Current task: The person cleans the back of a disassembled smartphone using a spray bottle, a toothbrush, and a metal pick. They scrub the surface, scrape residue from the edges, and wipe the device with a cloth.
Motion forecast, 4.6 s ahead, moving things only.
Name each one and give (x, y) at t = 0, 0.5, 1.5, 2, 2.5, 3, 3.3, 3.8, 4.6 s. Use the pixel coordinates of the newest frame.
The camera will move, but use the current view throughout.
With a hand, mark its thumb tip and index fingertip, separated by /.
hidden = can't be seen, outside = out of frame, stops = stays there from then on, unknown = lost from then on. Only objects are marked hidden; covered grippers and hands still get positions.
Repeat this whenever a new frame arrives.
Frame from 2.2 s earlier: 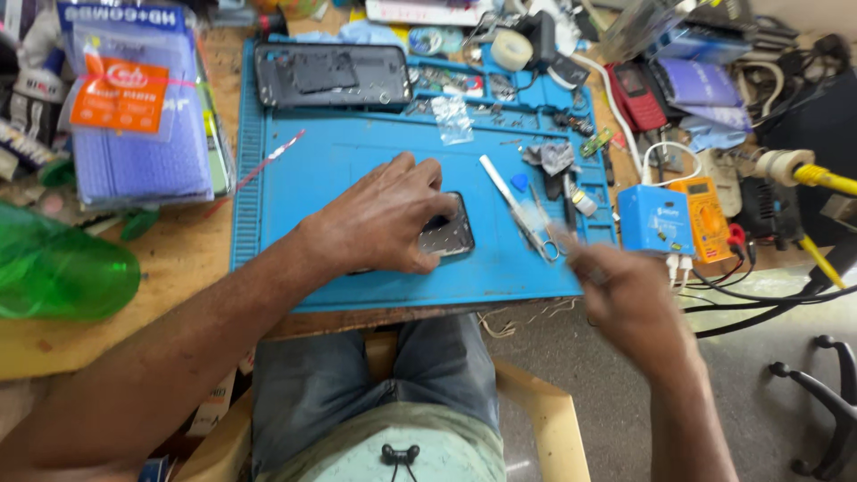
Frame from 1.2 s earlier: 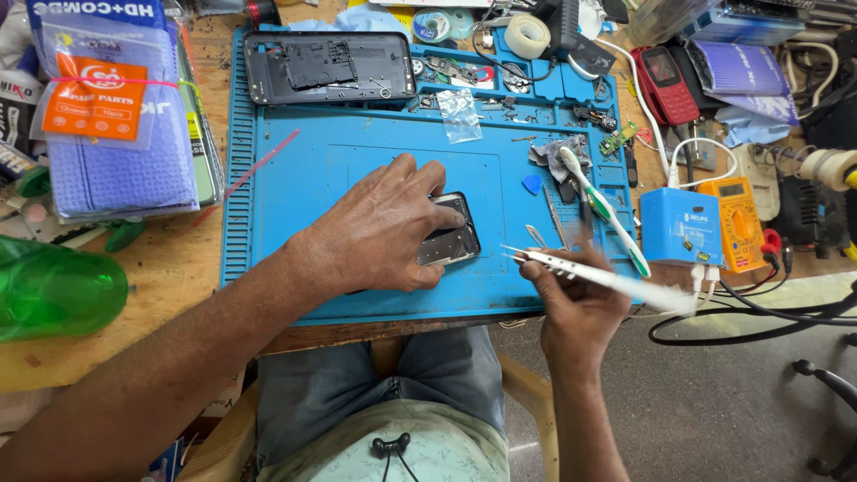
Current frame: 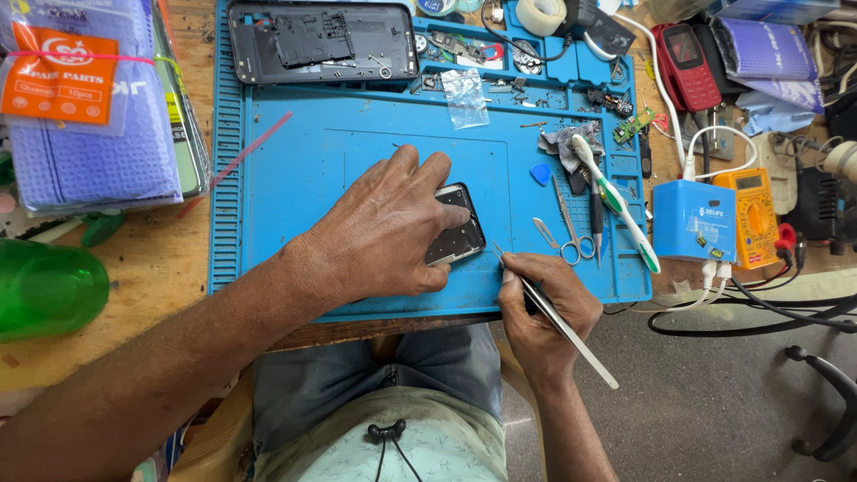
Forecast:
long metal tweezers: (556, 317) (551, 314) (545, 312) (538, 313) (533, 306) (530, 302) (528, 303) (531, 305) (578, 272)
right hand: (510, 271)/(510, 257) (507, 269)/(507, 254) (504, 265)/(504, 253) (497, 259)/(498, 244) (496, 253)/(498, 237) (494, 253)/(495, 235) (493, 254)/(495, 234) (492, 250)/(494, 233) (520, 244)/(520, 229)

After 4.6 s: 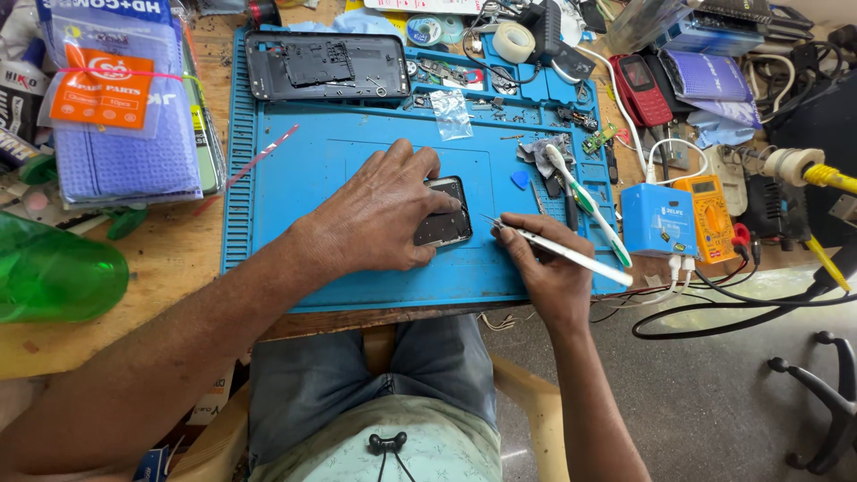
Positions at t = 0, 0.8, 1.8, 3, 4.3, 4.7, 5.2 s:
black and silver phone frame: (418, 221) (421, 222) (425, 223) (415, 225) (331, 107) (362, 243) (357, 248)
long metal tweezers: (558, 249) (540, 272) (540, 270) (551, 272) (495, 190) (562, 297) (549, 365)
white phone battery with yellow edge: hidden hidden hidden hidden (443, 164) (439, 145) (439, 145)
left hand: (424, 252)/(452, 212) (428, 255)/(448, 210) (432, 251)/(444, 211) (436, 249)/(447, 204) (373, 66)/(395, 5) (392, 279)/(410, 224) (407, 333)/(403, 322)
right hand: (506, 230)/(506, 218) (491, 236)/(492, 230) (494, 238)/(496, 228) (502, 232)/(501, 220) (458, 198)/(476, 172) (542, 278)/(529, 244) (503, 348)/(484, 333)

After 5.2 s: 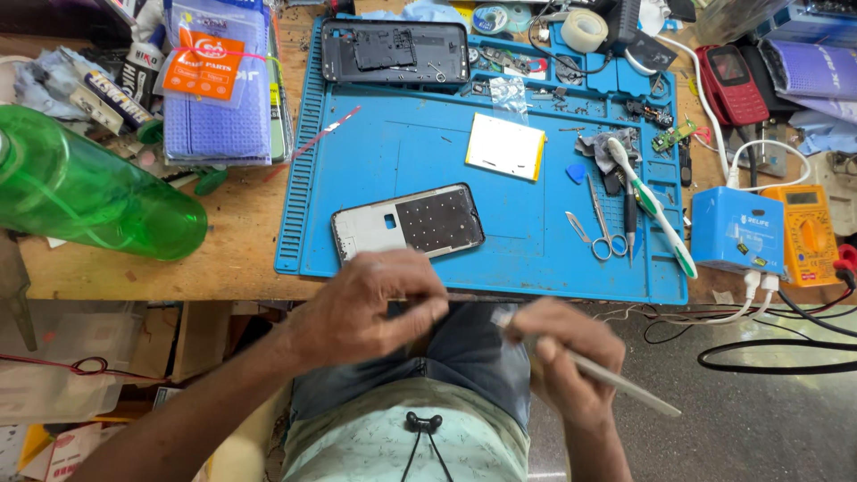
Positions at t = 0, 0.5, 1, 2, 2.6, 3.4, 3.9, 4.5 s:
long metal tweezers: (592, 368) (540, 290) (532, 284) stops
left hand: (446, 313)/(444, 302) (447, 250)/(456, 208) (448, 249)/(437, 220) (445, 247)/(428, 226) stops
right hand: (543, 344)/(525, 325) (495, 246)/(496, 227) (489, 244)/(490, 228) (490, 239)/(489, 225) stops

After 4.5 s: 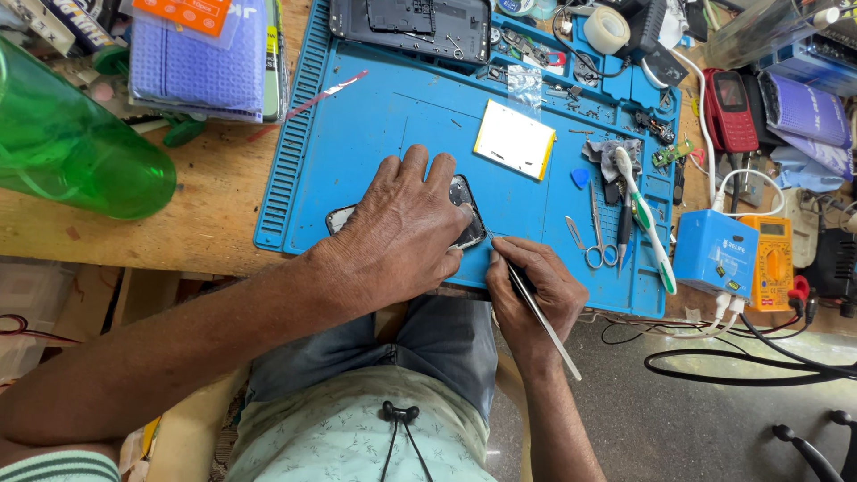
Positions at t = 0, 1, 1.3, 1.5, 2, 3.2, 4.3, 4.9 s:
black and silver phone frame: (408, 220) (411, 220) (412, 221) (413, 217) (485, 294) (394, 215) (459, 252) (467, 272)
long metal tweezers: (534, 308) (528, 298) (529, 299) (544, 297) (628, 324) (533, 291) (540, 324) (556, 308)
left hand: (449, 254)/(436, 227) (454, 257)/(441, 226) (455, 258)/(443, 225) (452, 254)/(446, 223) (460, 317)/(492, 250) (436, 249)/(437, 202) (431, 211)/(429, 164) (412, 225)/(441, 183)
right hand: (498, 255)/(499, 241) (494, 246)/(497, 230) (493, 245)/(498, 228) (508, 246)/(511, 230) (597, 275)/(606, 259) (487, 247)/(486, 232) (506, 268)/(514, 236) (518, 266)/(523, 241)

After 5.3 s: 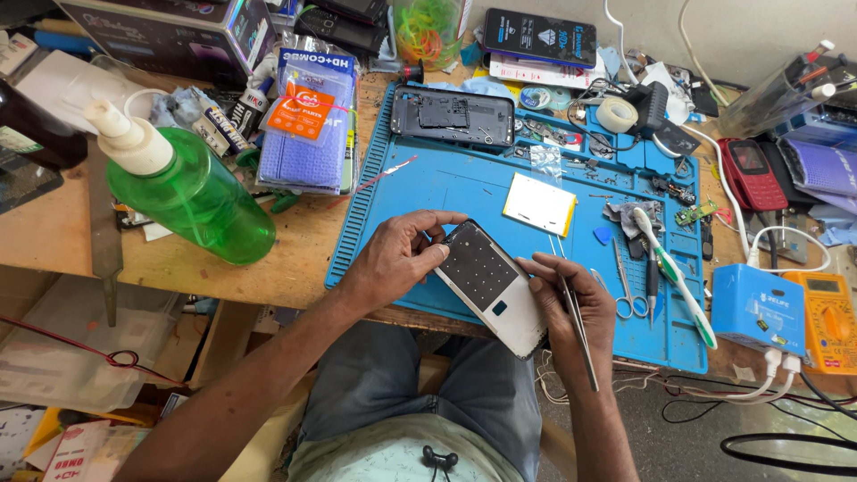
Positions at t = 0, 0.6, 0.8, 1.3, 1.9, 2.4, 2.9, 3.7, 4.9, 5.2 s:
black and silver phone frame: (491, 288) (509, 283) (505, 280) (499, 279) stops
long metal tweezers: (573, 315) (598, 300) (568, 274) (527, 274) (523, 276) (526, 281) (527, 278) (534, 282) stops
left hand: (446, 253)/(465, 220) (450, 309)/(451, 227) (451, 307)/(452, 233) (452, 308)/(451, 234) stops
right hand: (534, 279)/(536, 260) (575, 257)/(539, 220) (516, 242)/(499, 237) (479, 253)/(476, 240) (475, 260)/(470, 245) (474, 264)/(467, 249) (476, 262)/(473, 249) (476, 270)/(471, 257) stops

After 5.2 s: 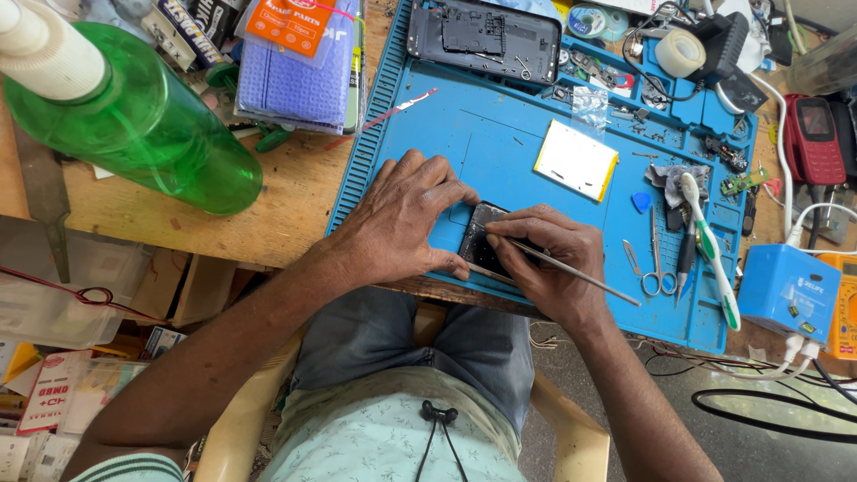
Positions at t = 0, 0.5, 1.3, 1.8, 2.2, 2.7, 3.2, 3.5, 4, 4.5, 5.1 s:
long metal tweezers: (561, 264) (559, 253) (562, 249) (552, 246) (579, 243) (570, 265) (544, 271) (536, 272) (583, 254) (617, 283) hidden
white and green toothbrush: (710, 250) (710, 250) (710, 250) (710, 250) (710, 250) (710, 250) (710, 250) (710, 250) (710, 250) (685, 240) (572, 254)
left hand: (462, 285)/(466, 203) (463, 286)/(469, 204) (465, 284)/(471, 204) (464, 282)/(471, 202) (462, 287)/(479, 187) (458, 287)/(473, 199) (464, 283)/(468, 199) (464, 284)/(465, 203) (462, 283)/(466, 199) (448, 283)/(470, 201) (506, 352)/(520, 275)
right hand: (496, 241)/(491, 228) (497, 231)/(496, 219) (496, 227)/(493, 215) (503, 216)/(501, 209) (518, 215)/(514, 211) (511, 237)/(519, 220) (498, 228)/(503, 213) (493, 231)/(497, 215) (544, 224)/(545, 213) (652, 256)/(675, 253) (545, 257)/(523, 227)

